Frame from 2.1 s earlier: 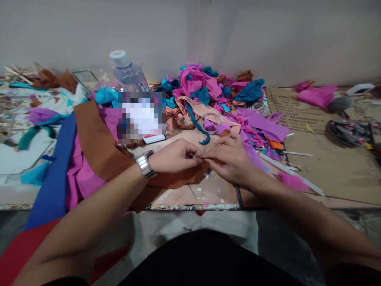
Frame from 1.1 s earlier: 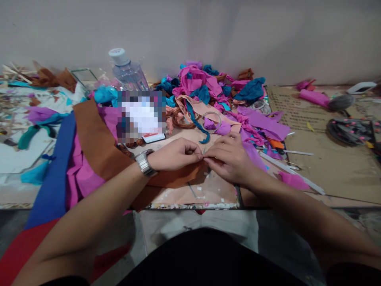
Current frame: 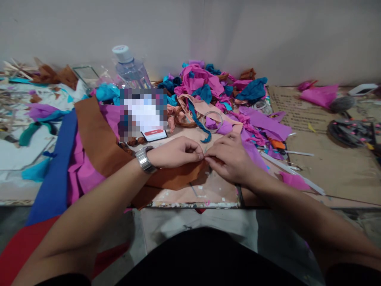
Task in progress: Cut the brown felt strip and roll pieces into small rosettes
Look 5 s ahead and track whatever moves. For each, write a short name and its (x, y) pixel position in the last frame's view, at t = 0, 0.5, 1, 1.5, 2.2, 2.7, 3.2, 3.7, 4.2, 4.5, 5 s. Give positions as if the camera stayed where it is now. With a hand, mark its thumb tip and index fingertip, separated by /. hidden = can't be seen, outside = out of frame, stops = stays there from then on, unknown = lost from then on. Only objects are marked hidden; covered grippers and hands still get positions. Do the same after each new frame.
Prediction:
left hand: (206, 158)/(200, 163) (205, 158)/(200, 162) (204, 155)/(202, 159) (205, 156)/(202, 160) (206, 153)/(202, 158) (208, 152)/(201, 158) (207, 152)/(201, 157) stops

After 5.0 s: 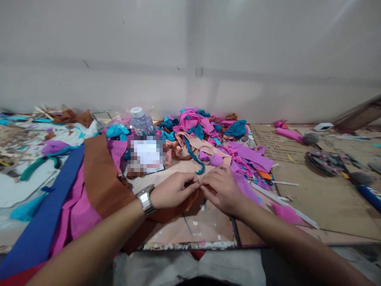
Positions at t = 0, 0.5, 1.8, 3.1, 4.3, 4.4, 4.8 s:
brown felt strip: (173, 212) (178, 209) (176, 210) (168, 184) (184, 193) (185, 192) (188, 196)
right hand: (203, 186)/(201, 186) (204, 185)/(204, 186) (209, 189)/(208, 189) (220, 179)/(220, 181) (223, 184)/(217, 183) (226, 179)/(221, 178) (202, 184)/(197, 180)

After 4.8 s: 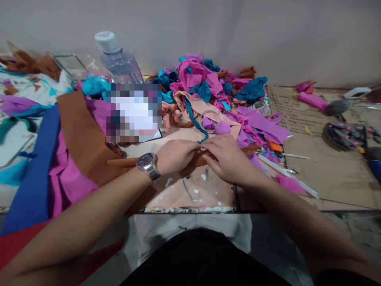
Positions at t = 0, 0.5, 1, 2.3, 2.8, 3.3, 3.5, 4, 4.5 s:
left hand: (197, 151)/(197, 154) (200, 159)/(198, 163) (200, 161)/(193, 168) (196, 162)/(191, 168) (197, 163)/(190, 169) (196, 163)/(193, 167) (199, 158)/(191, 167) stops
right hand: (206, 155)/(200, 150) (205, 158)/(204, 160) (203, 159)/(202, 160) (202, 161)/(198, 160) (203, 161)/(199, 161) (204, 161)/(198, 161) (204, 161)/(199, 161) (203, 161)/(200, 160) (204, 160)/(201, 160)

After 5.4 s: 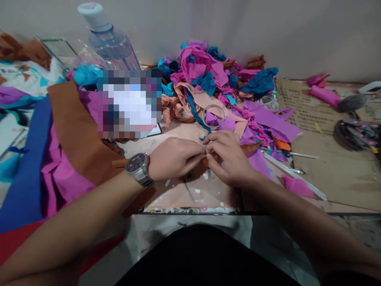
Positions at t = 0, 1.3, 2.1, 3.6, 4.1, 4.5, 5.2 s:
brown felt strip: (193, 170) (193, 166) (188, 171) (185, 172) (186, 170) (186, 169) (189, 169)
left hand: (203, 157)/(201, 160) (198, 158)/(193, 164) (198, 162)/(195, 168) (198, 164)/(191, 167) (201, 157)/(195, 165) (201, 157)/(194, 165) (201, 157)/(194, 162)
right hand: (208, 156)/(208, 156) (210, 155)/(207, 155) (206, 158)/(199, 158) (205, 160)/(200, 160) (204, 159)/(201, 158) (204, 158)/(200, 157) (204, 155)/(203, 155)

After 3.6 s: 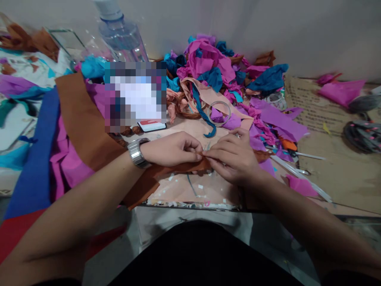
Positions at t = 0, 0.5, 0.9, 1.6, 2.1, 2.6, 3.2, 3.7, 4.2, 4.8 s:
brown felt strip: (189, 167) (190, 165) (190, 164) (193, 164) (198, 163) (201, 161) (201, 161) (201, 160) stops
left hand: (203, 160)/(195, 162) (206, 153)/(199, 161) (206, 153)/(198, 160) (206, 152)/(198, 158) (206, 154)/(200, 157) (207, 152)/(207, 152) (205, 151)/(205, 153) (207, 152)/(204, 156) stops
right hand: (210, 156)/(205, 156) (208, 155)/(206, 154) (209, 154)/(204, 153) (209, 152)/(208, 151) (211, 152)/(209, 153) (213, 151)/(212, 151) (213, 150)/(211, 151) (213, 151)/(211, 151) (212, 152)/(210, 150) (212, 150)/(210, 148)

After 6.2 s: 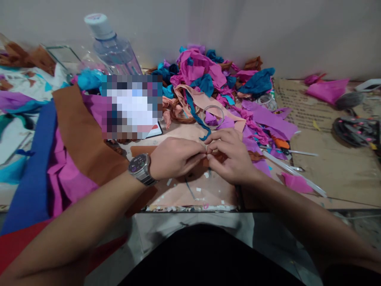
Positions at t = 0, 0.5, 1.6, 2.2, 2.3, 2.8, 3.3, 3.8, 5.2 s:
left hand: (203, 157)/(204, 157) (202, 156)/(203, 158) (195, 159)/(191, 163) (182, 158)/(180, 165) (179, 153)/(177, 161) (195, 159)/(194, 158) (200, 160)/(193, 167) (202, 163)/(195, 168) (202, 155)/(191, 163)
right hand: (209, 155)/(210, 156) (209, 154)/(209, 154) (209, 157)/(207, 156) (214, 152)/(213, 154) (218, 149)/(218, 151) (208, 152)/(207, 154) (203, 156)/(201, 157) stops

